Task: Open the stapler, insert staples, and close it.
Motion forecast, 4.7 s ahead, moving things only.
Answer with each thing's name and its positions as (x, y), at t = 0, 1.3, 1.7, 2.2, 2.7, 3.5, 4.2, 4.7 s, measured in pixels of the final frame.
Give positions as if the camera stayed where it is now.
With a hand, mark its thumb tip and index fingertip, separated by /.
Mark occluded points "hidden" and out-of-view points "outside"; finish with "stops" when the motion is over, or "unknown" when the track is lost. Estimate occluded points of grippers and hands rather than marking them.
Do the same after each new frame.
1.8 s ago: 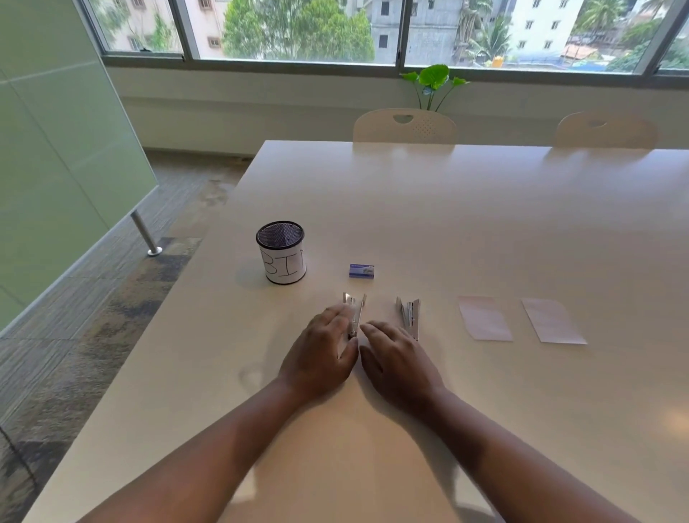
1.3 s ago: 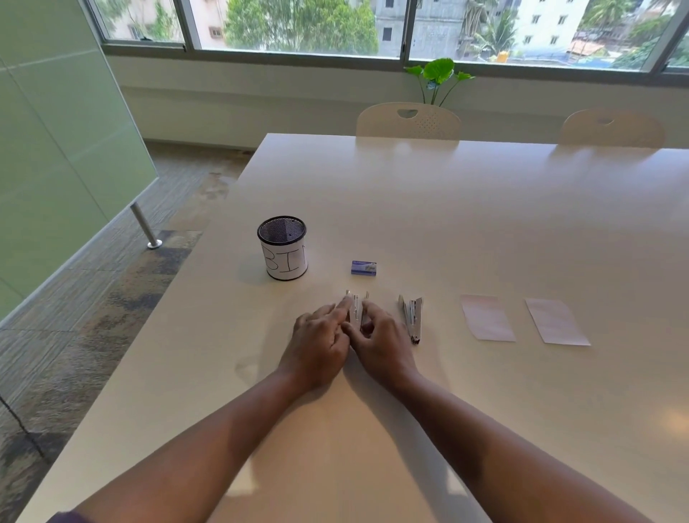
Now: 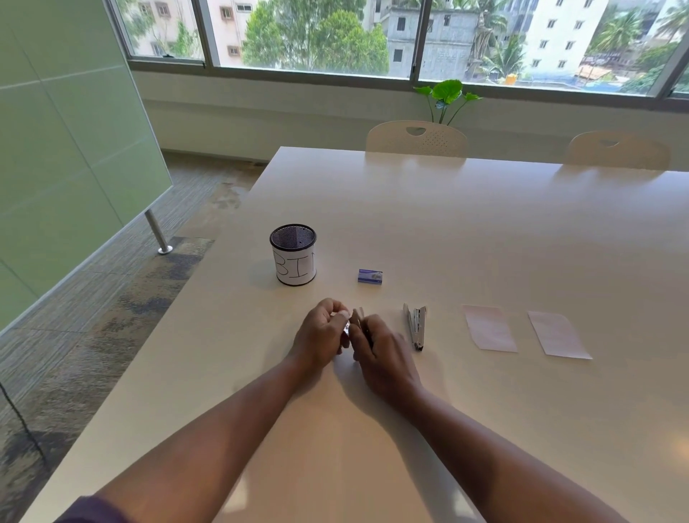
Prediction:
silver metal stapler: (356, 322) (357, 333) (354, 342) (352, 349) (350, 353) stops
left hand: (347, 313)/(350, 320) (344, 291)/(336, 299) (347, 296)/(339, 301) (334, 309)/(346, 295) (335, 307)/(346, 285) (338, 309)/(353, 296) (337, 311)/(352, 296) (338, 307)/(341, 280)
right hand: (353, 325)/(359, 340) (363, 348)/(371, 351) (357, 359)/(365, 370) (348, 338)/(354, 312) (342, 344)/(345, 308) (343, 343)/(347, 319) (344, 347)/(344, 329) (364, 324)/(358, 305)

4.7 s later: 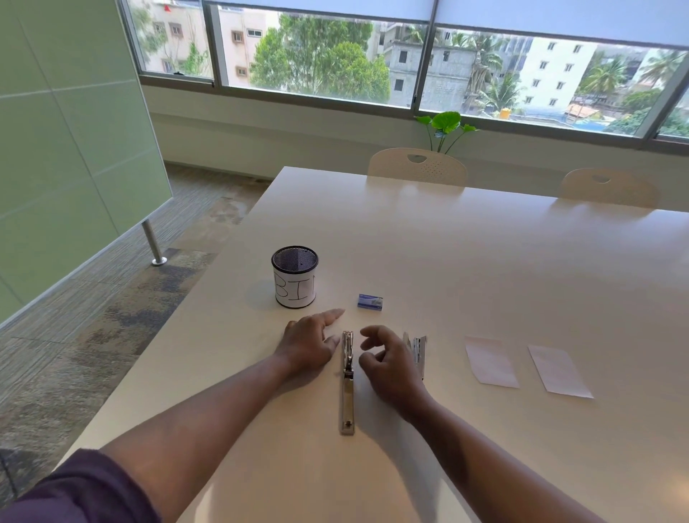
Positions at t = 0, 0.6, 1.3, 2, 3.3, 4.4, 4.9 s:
left hand: (337, 333)/(341, 305) (373, 303)/(363, 282) (368, 308)/(364, 298) (367, 307)/(364, 297) (372, 308)/(373, 297) stops
right hand: (364, 353)/(358, 332) (390, 308)/(387, 299) (380, 315)/(379, 299) (380, 311)/(380, 299) (384, 302)/(384, 304) (378, 313)/(381, 316) (387, 299)/(385, 292)

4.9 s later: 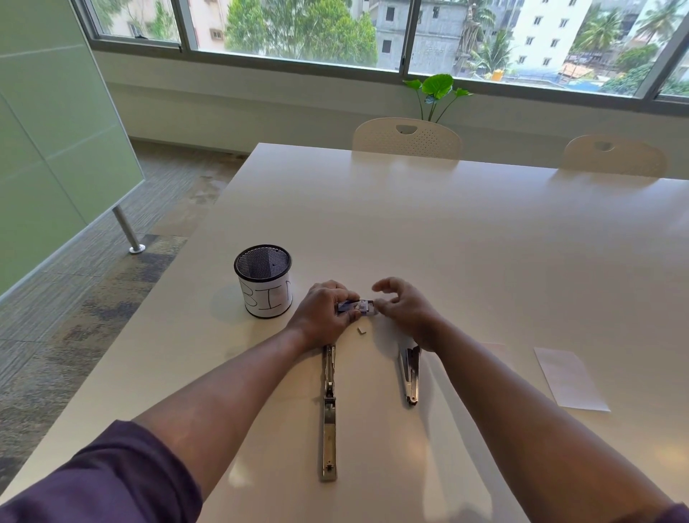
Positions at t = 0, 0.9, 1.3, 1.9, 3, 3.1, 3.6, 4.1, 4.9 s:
small strip of staples: (362, 331) (362, 331) (362, 331) (362, 331) (337, 343) (334, 345) (331, 360) stops
left hand: (358, 312)/(357, 298) (359, 313)/(358, 298) (361, 312)/(359, 298) (361, 313)/(359, 298) (332, 347)/(337, 343) (328, 351)/(333, 347) (327, 360)/(334, 358) (332, 362)/(327, 352) (331, 369)/(335, 355)
right hand: (374, 301)/(372, 294) (366, 302)/(369, 299) (367, 302)/(369, 300) (368, 315)/(370, 315) (338, 350)/(338, 355) (343, 353)/(339, 354) (318, 401)/(336, 392) (322, 398)/(340, 394) (323, 397)/(342, 397)

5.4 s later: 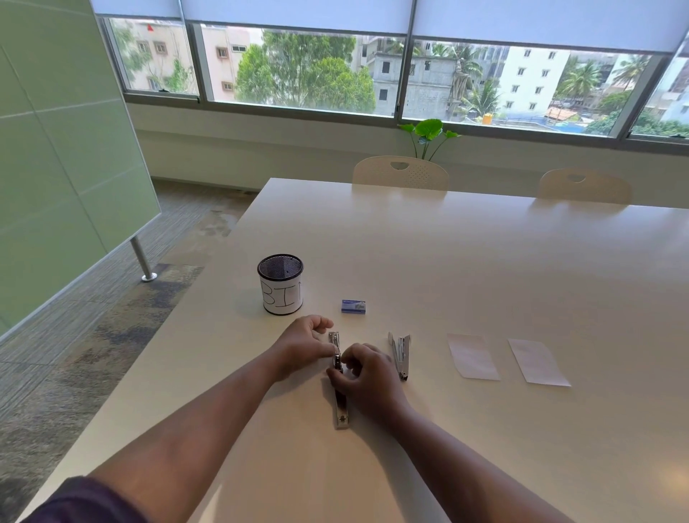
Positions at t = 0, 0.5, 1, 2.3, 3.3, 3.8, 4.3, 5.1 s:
silver metal stapler: (339, 381) (339, 382) (339, 381) (340, 380) (340, 373) (342, 364) (339, 355) (342, 346)
left hand: (335, 352)/(334, 327) (331, 340)/(336, 337) (329, 340)/(330, 339) (337, 348)/(333, 334) (338, 346)/(331, 335) (335, 331)/(335, 329) (329, 333)/(325, 324) (329, 310)/(347, 327)
right hand: (331, 370)/(345, 370) (330, 372)/(343, 368) (337, 361)/(339, 353) (336, 360)/(344, 350) (333, 379)/(352, 386) (342, 372)/(356, 390) (356, 368)/(358, 361) (336, 367)/(350, 343)

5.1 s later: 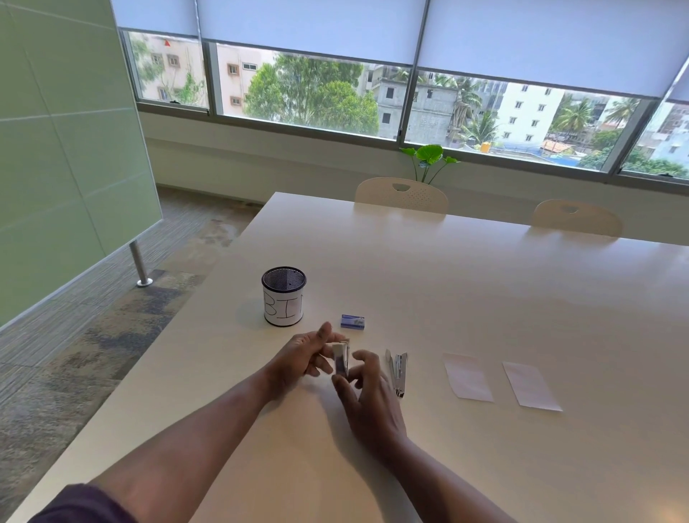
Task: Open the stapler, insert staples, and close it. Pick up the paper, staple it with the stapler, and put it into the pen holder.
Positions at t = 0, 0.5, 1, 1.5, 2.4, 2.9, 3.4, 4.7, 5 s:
silver metal stapler: (341, 360) (331, 369) (334, 375) (338, 371) (518, 382) (521, 383) (488, 349) (411, 330) (412, 332)
pale pink paper slip: (468, 377) (468, 377) (468, 377) (468, 377) (480, 382) (482, 374) (433, 332) (364, 339) (364, 344)
left hand: (330, 323)/(346, 341) (329, 326)/(335, 359) (331, 328)/(331, 361) (327, 330)/(340, 357) (478, 384)/(466, 354) (473, 378)/(471, 370) (432, 334)/(427, 327) (369, 324)/(366, 315) (371, 330)/(367, 319)
right hand: (335, 380)/(349, 357) (330, 386)/(341, 386) (327, 382)/(344, 394) (337, 382)/(346, 382) (507, 398)/(510, 391) (508, 399)/(513, 392) (453, 342)/(451, 342) (378, 330)/(378, 339) (380, 334)/(379, 343)

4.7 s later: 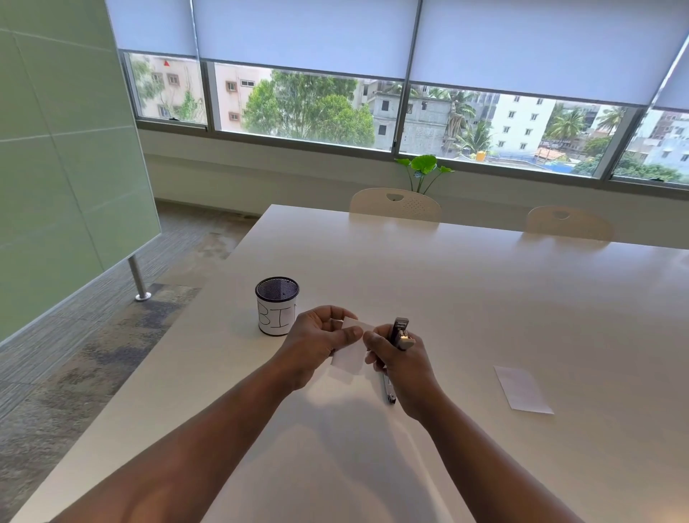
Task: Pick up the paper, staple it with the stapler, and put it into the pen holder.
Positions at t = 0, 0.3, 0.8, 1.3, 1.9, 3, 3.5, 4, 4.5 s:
silver metal stapler: (399, 335) (400, 338) (399, 341) (396, 341) (394, 344) (407, 334) (382, 353) (385, 343) (399, 334)
pale pink paper slip: (352, 345) (352, 349) (346, 357) (342, 359) (339, 360) (357, 342) (349, 346) (349, 332) (349, 327)
left hand: (358, 330)/(355, 321) (360, 336)/(356, 326) (359, 337)/(357, 330) (352, 335)/(350, 333) (343, 331)/(344, 332) (348, 344)/(334, 360) (347, 311)/(336, 332) (333, 326)/(328, 324) (334, 332)/(328, 324)
right hand: (367, 336)/(367, 345) (370, 340)/(368, 349) (367, 340)/(362, 350) (363, 342)/(360, 352) (360, 344)/(360, 356) (377, 333)/(376, 343) (359, 342)/(361, 350) (362, 335)/(368, 325) (365, 334)/(372, 327)

